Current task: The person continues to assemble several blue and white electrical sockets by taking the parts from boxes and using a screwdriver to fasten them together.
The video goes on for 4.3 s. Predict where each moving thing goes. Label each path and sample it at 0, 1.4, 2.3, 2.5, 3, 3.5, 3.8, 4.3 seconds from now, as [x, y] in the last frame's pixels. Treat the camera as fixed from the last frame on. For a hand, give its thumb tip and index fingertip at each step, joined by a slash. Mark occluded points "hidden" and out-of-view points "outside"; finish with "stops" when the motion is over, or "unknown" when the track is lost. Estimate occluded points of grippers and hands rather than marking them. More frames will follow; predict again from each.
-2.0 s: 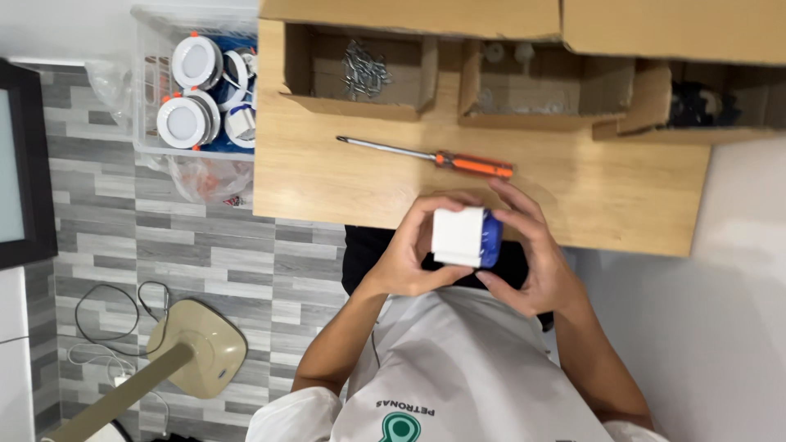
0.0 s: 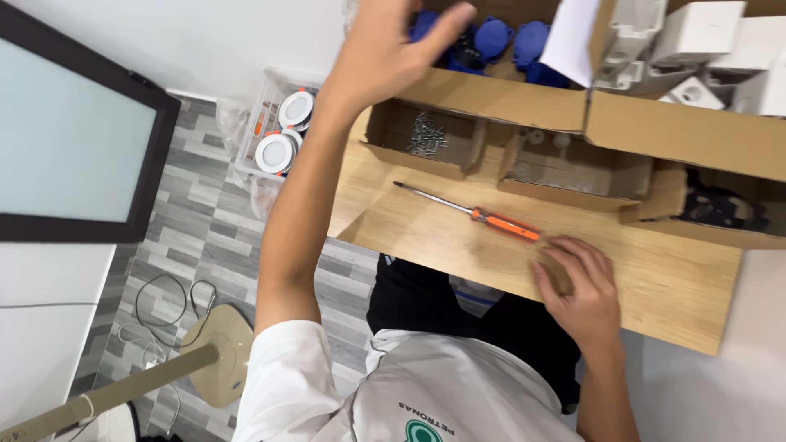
right hand: [539, 260]/[543, 253] [551, 261]/[557, 252] [709, 191]/[721, 183] [700, 181]/[742, 198] [720, 189]/[746, 208] [735, 187]/[744, 203] [749, 190]/[775, 224] [766, 200]/[748, 200]

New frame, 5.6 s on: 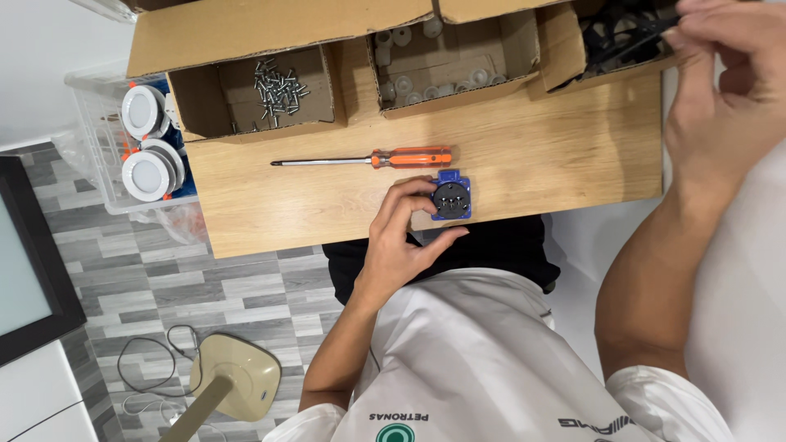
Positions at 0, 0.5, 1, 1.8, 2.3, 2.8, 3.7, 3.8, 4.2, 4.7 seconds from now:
black rubber gasket: [639, 41] [601, 104] [462, 206] [455, 201] [451, 196] [450, 194] [449, 192] [449, 192] [448, 196] [448, 198]
left hand: [464, 231]/[434, 211] [452, 222]/[431, 206] [440, 224]/[448, 220] [439, 207]/[445, 204] [434, 206]/[443, 201] [435, 206]/[442, 200] [437, 206]/[442, 200] [438, 207]/[443, 200] [437, 213]/[442, 206] [433, 214]/[439, 214]
right hand: [682, 14]/[693, 30] [648, 69]/[672, 86] [456, 195]/[453, 172] [477, 210]/[473, 206] [472, 202]/[466, 199] [472, 201]/[466, 195] [469, 198]/[463, 194] [469, 198]/[462, 194] [469, 204]/[462, 198] [472, 208]/[463, 210]

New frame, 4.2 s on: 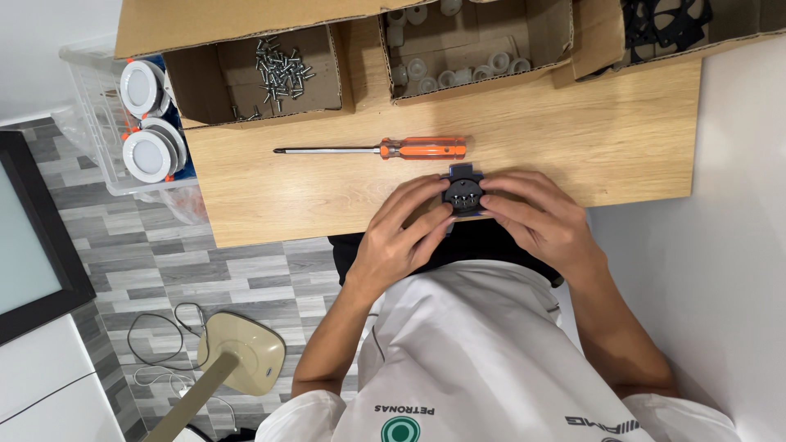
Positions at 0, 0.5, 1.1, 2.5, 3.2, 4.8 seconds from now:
blue socket cover with black core: [463, 193] [463, 196] [462, 197] [459, 203] [461, 202] [439, 204]
black rubber gasket: [463, 196] [463, 198] [462, 199] [459, 206] [461, 203] [439, 205]
left hand: [451, 215]/[457, 208] [446, 214]/[453, 215] [443, 215]/[451, 219] [458, 223]/[440, 198] [443, 201]/[444, 189] [457, 231]/[433, 172]
right hand: [486, 205]/[478, 199] [488, 209]/[479, 212] [493, 207]/[478, 215] [478, 184]/[473, 179] [477, 184]/[479, 180] unknown

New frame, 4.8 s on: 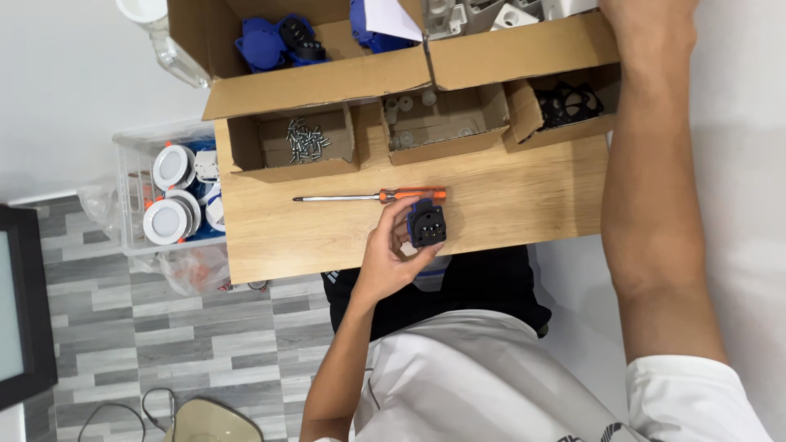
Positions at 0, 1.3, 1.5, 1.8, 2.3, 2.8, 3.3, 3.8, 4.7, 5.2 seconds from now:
blue socket cover with black core: [426, 225] [405, 241] [428, 235] [454, 225] [459, 223] [458, 225] [458, 223] [456, 226] [452, 229] [452, 231]
black rubber gasket: [426, 226] [409, 241] hidden hidden hidden hidden hidden hidden hidden hidden
left hand: [441, 247]/[420, 200] [426, 269]/[394, 209] [452, 268]/[415, 210] [474, 250]/[448, 209] [471, 245]/[457, 207] [471, 243]/[458, 208] [478, 236]/[459, 208] [474, 236]/[460, 215] [450, 247]/[454, 226] [461, 251]/[457, 229]

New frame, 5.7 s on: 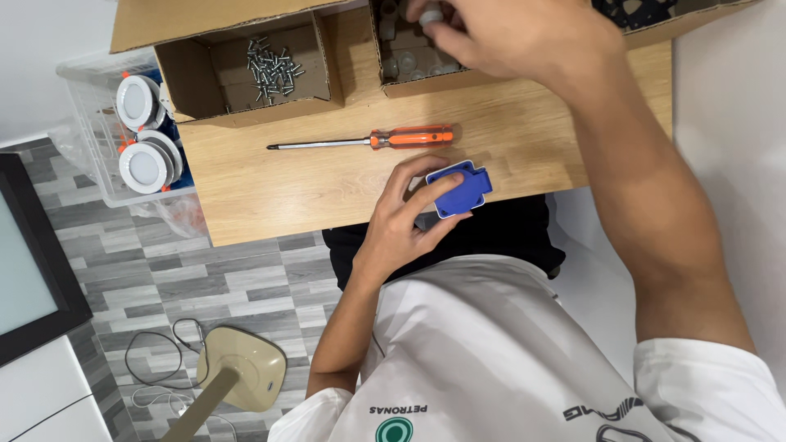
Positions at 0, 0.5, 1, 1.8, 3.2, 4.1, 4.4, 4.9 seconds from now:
blue socket cover with black core: [458, 189] [447, 190] [441, 194] [446, 201] [438, 219] [413, 214] [399, 217] [405, 196]
white socket housing: [458, 189] [447, 189] [444, 189] [448, 191] [443, 203] [424, 193] [406, 198] [404, 191]
small white plastic plug: [431, 18] [505, 136] [487, 181] [481, 190] [475, 208] [452, 194] [434, 196] hidden
orange-handled screwdriver: [372, 140] [372, 140] [372, 140] [372, 140] [372, 140] [372, 140] [371, 141] [457, 107]
left hand: [467, 213]/[460, 178] [458, 215]/[441, 177] [455, 217]/[434, 179] [454, 218]/[440, 190] [439, 236]/[429, 211] [416, 227]/[407, 212] [404, 229]/[394, 211] [418, 213]/[396, 187]
right hand: [440, 29]/[423, 21] [499, 153]/[500, 119] [495, 186]/[488, 165] [487, 194]/[482, 178] [476, 226]/[469, 198] [446, 161]/[445, 129] [406, 144]/[392, 119] [508, 120]/[537, 89]

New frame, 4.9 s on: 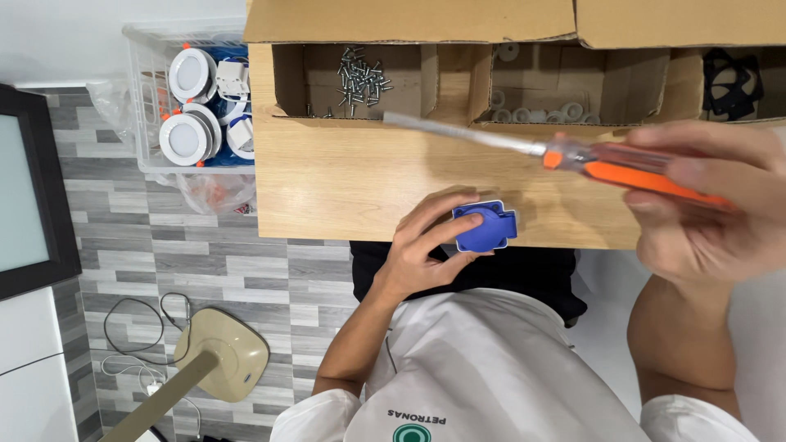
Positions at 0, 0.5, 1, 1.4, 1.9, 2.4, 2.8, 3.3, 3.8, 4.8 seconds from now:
orange-handled screwdriver: [559, 155] [451, 81] [456, 84] [580, 156] [644, 216] [648, 225] [651, 230] [664, 220] [671, 193] [621, 202]
small metal screw: hidden hidden hidden [414, 128] [439, 195] [443, 209] [455, 215] [486, 224] [545, 229] [557, 241]
left hand: [489, 245]/[479, 218] [488, 238]/[485, 210] [493, 240]/[485, 208] [451, 239]/[431, 199] [444, 208]/[433, 180] [449, 213]/[446, 201] [456, 218]/[457, 210] [486, 221]/[489, 209] [518, 251]/[504, 193] [517, 251]/[512, 199]
right hand: [634, 185]/[674, 163] [479, 100]/[478, 87] [490, 107]/[490, 90] [655, 188]/[701, 166] [769, 252]/outside [773, 257]/outside [772, 267]/[734, 214] outside/[745, 172] [710, 209]/outside [655, 216]/[688, 128]

